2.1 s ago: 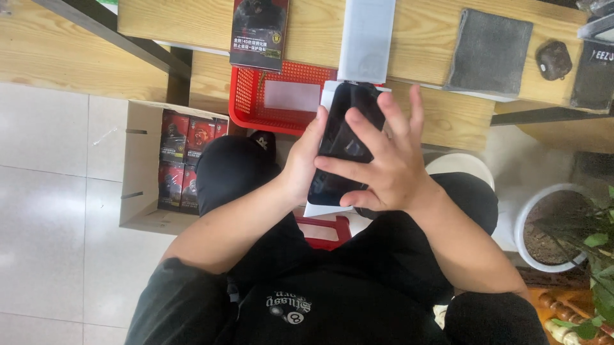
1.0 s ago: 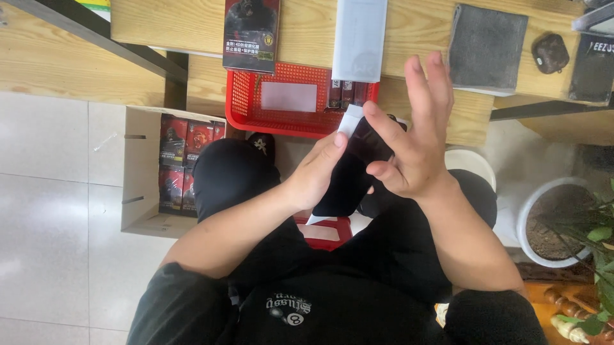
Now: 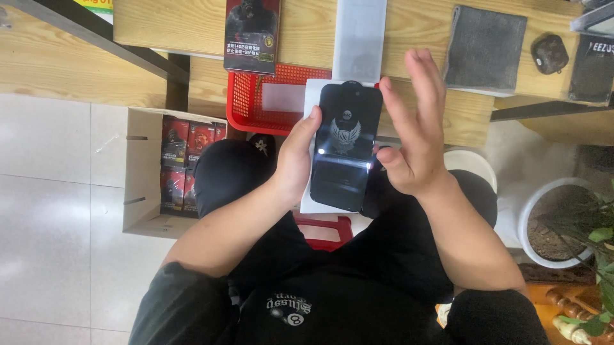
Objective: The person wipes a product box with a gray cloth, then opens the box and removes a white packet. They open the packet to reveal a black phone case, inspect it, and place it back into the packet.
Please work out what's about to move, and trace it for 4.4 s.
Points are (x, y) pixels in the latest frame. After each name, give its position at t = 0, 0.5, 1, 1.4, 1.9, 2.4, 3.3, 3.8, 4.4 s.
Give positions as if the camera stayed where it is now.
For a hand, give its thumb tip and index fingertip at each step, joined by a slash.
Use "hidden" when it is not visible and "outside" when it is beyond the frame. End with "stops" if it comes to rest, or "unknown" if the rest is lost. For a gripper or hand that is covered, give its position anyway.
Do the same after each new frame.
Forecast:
black glass screen protector: (345, 147) (312, 115) (290, 103) (298, 105) (314, 122) (347, 102) (334, 91) (356, 101) (375, 125)
white paper sleeve: (317, 147) (287, 127) (275, 121) (280, 125) (292, 137) (321, 120) (309, 106) (332, 114) (358, 131)
left hand: (317, 109)/(342, 115) (276, 88)/(300, 79) (248, 76)/(313, 64) (257, 77)/(316, 54) (272, 90)/(299, 51) (301, 57)/(346, 22) (285, 33)/(359, 32) (328, 55)/(359, 28) (381, 112)/(387, 46)
right hand: (387, 153)/(382, 81) (360, 187)/(341, 120) (355, 205)/(330, 150) (351, 228)/(323, 179) (350, 235)/(319, 189) (403, 227)/(373, 174) (385, 212)/(367, 158) (365, 231)/(341, 178) (396, 184)/(368, 129)

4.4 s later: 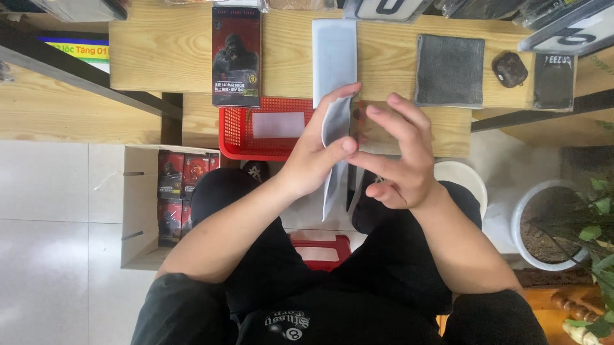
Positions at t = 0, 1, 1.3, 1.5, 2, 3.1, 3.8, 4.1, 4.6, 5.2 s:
black glass screen protector: (349, 149) (360, 141) (368, 141) (394, 135) (398, 140) (400, 140) (406, 142) (405, 146) (403, 139) (413, 132)
white paper sleeve: (335, 155) (345, 133) (337, 140) (320, 132) (320, 135) (319, 130) (320, 130) (323, 132) (329, 130) (339, 137)
left hand: (352, 137)/(353, 79) (380, 158)/(354, 82) (373, 145)/(355, 80) (318, 113)/(329, 84) (316, 109)/(336, 96) (316, 106)/(322, 81) (319, 107)/(325, 81) (319, 105)/(330, 85) (324, 101)/(341, 109) (339, 119)/(340, 115)
right hand: (371, 201)/(344, 153) (388, 125)/(378, 110) (397, 126)/(358, 101) (445, 108)/(371, 97) (455, 125)/(366, 110) (455, 112)/(369, 109) (464, 115)/(370, 113) (465, 124)/(371, 119) (458, 115)/(373, 107) (459, 121)/(412, 74)

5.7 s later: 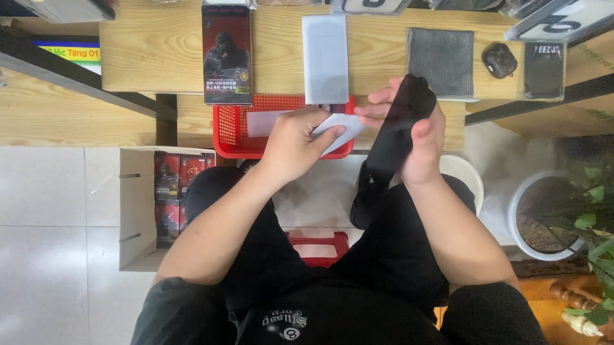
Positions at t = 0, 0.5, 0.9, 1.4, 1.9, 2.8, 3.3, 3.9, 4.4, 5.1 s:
black glass screen protector: (398, 130) (418, 115) (411, 107) (409, 105) (410, 105) (399, 138) (372, 141) hidden hidden hidden
white paper sleeve: (337, 132) (326, 155) (326, 160) (333, 134) (335, 131) (361, 155) (357, 189) (350, 196) stops
left hand: (337, 126)/(336, 127) (338, 125)/(334, 124) (339, 125)/(343, 122) (333, 120)/(338, 119) (344, 128)/(348, 124) (368, 152)/(370, 144) (358, 153)/(360, 149) (347, 153)/(348, 149) (357, 170)/(353, 152) (353, 171)/(349, 159)
right hand: (429, 124)/(390, 84) (458, 96)/(418, 65) (464, 84)/(447, 55) (460, 84)/(442, 73) (449, 88)/(445, 82) (421, 116)/(475, 100) (385, 143)/(389, 111) (359, 174)/(358, 139) (363, 166)/(363, 149) (359, 166)/(355, 158)

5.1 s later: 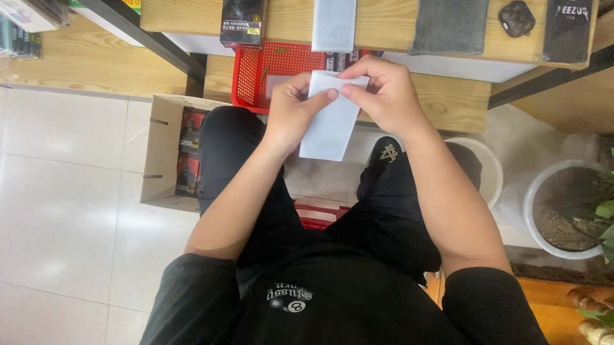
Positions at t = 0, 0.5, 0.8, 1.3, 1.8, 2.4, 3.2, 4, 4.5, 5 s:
white paper sleeve: (332, 116) (322, 98) (312, 79) (340, 50) (329, 32) (295, 29) (322, 48) (292, 22) (249, 1) outside
left hand: (335, 90)/(335, 81) (316, 64)/(318, 59) outside/(295, 1) (333, 14)/(333, 35) outside/(329, 11) outside (314, 4)/(318, 31) (295, 18)/(290, 12) outside outside
right hand: (342, 88)/(339, 79) (327, 111)/(323, 99) (310, 126)/(305, 126) (340, 10)/(335, 30) outside (294, 46)/(292, 52) (317, 41)/(316, 53) (360, 1)/(361, 11) (332, 21)/outside (328, 28)/outside

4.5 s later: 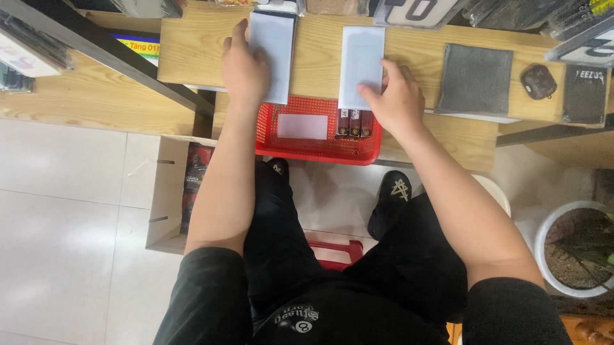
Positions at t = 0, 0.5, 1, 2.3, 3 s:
white paper sleeve: (362, 68) (361, 68) (363, 67) (345, 118) (345, 125)
left hand: (252, 53)/(243, 21) (294, 57)/(259, 35) (297, 59)/(261, 26) (324, 87)/(381, 103) (310, 106)/(378, 125)
right hand: (361, 86)/(383, 62) (355, 91)/(384, 60) (368, 85)/(389, 64) (337, 161)/(343, 178) (332, 168)/(338, 175)

